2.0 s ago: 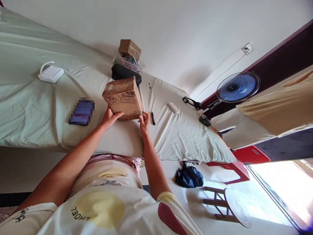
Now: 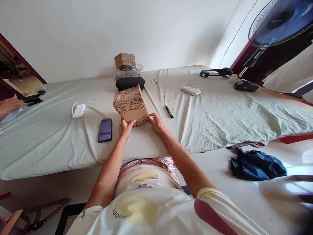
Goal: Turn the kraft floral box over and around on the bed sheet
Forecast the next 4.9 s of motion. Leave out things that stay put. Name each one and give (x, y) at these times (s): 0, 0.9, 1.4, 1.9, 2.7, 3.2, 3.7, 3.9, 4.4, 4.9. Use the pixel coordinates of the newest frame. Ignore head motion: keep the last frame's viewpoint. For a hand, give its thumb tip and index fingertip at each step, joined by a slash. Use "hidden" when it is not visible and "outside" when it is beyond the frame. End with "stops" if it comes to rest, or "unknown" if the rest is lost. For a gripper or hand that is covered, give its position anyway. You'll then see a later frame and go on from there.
kraft floral box: (131, 106) (136, 106) (137, 108) (139, 105) (141, 109) (140, 114) (143, 111) stops
right hand: (149, 117)/(148, 117) (143, 125)/(147, 127) (148, 112)/(153, 100) (147, 108)/(149, 100) (152, 121)/(155, 117) (158, 114)/(158, 109) (147, 119)/(144, 115) (150, 116)/(148, 114) (144, 126)/(140, 122) (155, 115)/(154, 113)

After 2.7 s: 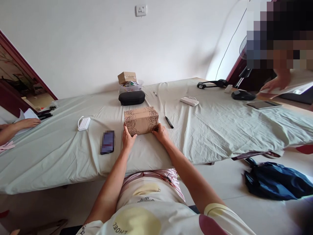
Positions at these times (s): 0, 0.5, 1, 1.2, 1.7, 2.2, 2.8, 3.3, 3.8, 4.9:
left hand: (136, 134)/(124, 124) (128, 129)/(123, 124) (140, 131)/(142, 126) (138, 131)/(140, 126) (139, 133)/(138, 126) (135, 131)/(136, 125) (134, 135)/(132, 133) (128, 129)/(128, 127) (127, 129)/(128, 125) (135, 132)/(135, 126)
right hand: (152, 132)/(155, 128) (157, 125)/(157, 120) (147, 130)/(144, 126) (149, 128)/(148, 125) (144, 137)/(140, 133) (155, 126)/(154, 124) (152, 133)/(152, 132) (151, 131)/(151, 130) (150, 128)/(153, 125) (148, 132)/(151, 135)

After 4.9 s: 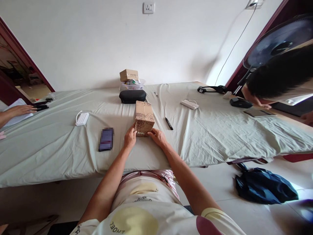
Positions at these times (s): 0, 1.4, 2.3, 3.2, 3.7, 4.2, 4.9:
left hand: (135, 130)/(135, 124) (138, 130)/(140, 127) (144, 134)/(142, 128) (132, 128)/(134, 125) (131, 127)/(133, 124) (132, 129)/(126, 122) (132, 131)/(127, 126)
right hand: (147, 131)/(150, 135) (151, 127)/(150, 125) (145, 136)/(140, 130) (160, 125)/(160, 121) (159, 125)/(159, 122) (155, 131)/(156, 125) (155, 130)/(156, 124)

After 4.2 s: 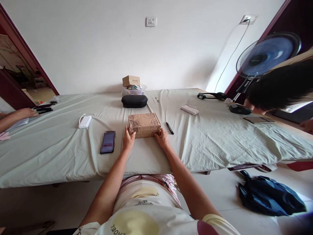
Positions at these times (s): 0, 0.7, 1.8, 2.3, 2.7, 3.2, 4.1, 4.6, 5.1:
left hand: (133, 133)/(127, 126) (133, 135)/(129, 130) (132, 135)/(129, 131) (134, 132)/(129, 130) (143, 131)/(142, 123) (138, 127)/(140, 123) (134, 136)/(130, 128) (134, 137)/(130, 135) (130, 130)/(127, 128)
right hand: (156, 135)/(157, 130) (156, 134)/(157, 128) (155, 133)/(157, 131) (157, 130)/(159, 130) (152, 128)/(150, 121) (152, 126)/(149, 123) (155, 135)/(157, 131) (155, 135)/(157, 131) (160, 129)/(159, 128)

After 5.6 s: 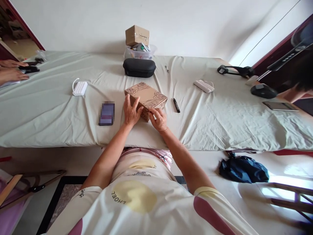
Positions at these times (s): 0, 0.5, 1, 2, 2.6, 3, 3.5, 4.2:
left hand: (143, 107)/(138, 98) (151, 114)/(144, 100) (136, 104)/(135, 96) (147, 110)/(146, 102) (140, 106)/(140, 101) (138, 107)/(133, 97) (139, 109)/(132, 98) (138, 106)/(132, 100)
right hand: (149, 113)/(147, 109) (164, 105)/(163, 100) (156, 108)/(158, 106) (146, 113)/(146, 104) (163, 107)/(168, 97) (159, 109)/(166, 100) (160, 110)/(163, 102) (162, 106)/(165, 102)

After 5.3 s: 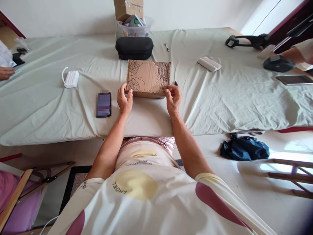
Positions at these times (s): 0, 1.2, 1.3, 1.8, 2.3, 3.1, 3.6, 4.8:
kraft floral box: (148, 79) (145, 81) (146, 83) (146, 82) (146, 82) (145, 74) (145, 75) (154, 81)
left hand: (130, 90)/(126, 83) (149, 100)/(145, 89) (148, 100)/(145, 90) (140, 95)/(135, 82) (142, 103)/(137, 94) (143, 97)/(134, 91) (142, 95)/(138, 91) (137, 92)/(130, 78)
right hand: (166, 89)/(166, 85) (157, 93)/(156, 86) (162, 91)/(162, 84) (157, 95)/(159, 95) (152, 100)/(157, 95) (155, 94)/(158, 88) (154, 95)/(158, 86) (138, 80)/(137, 78)

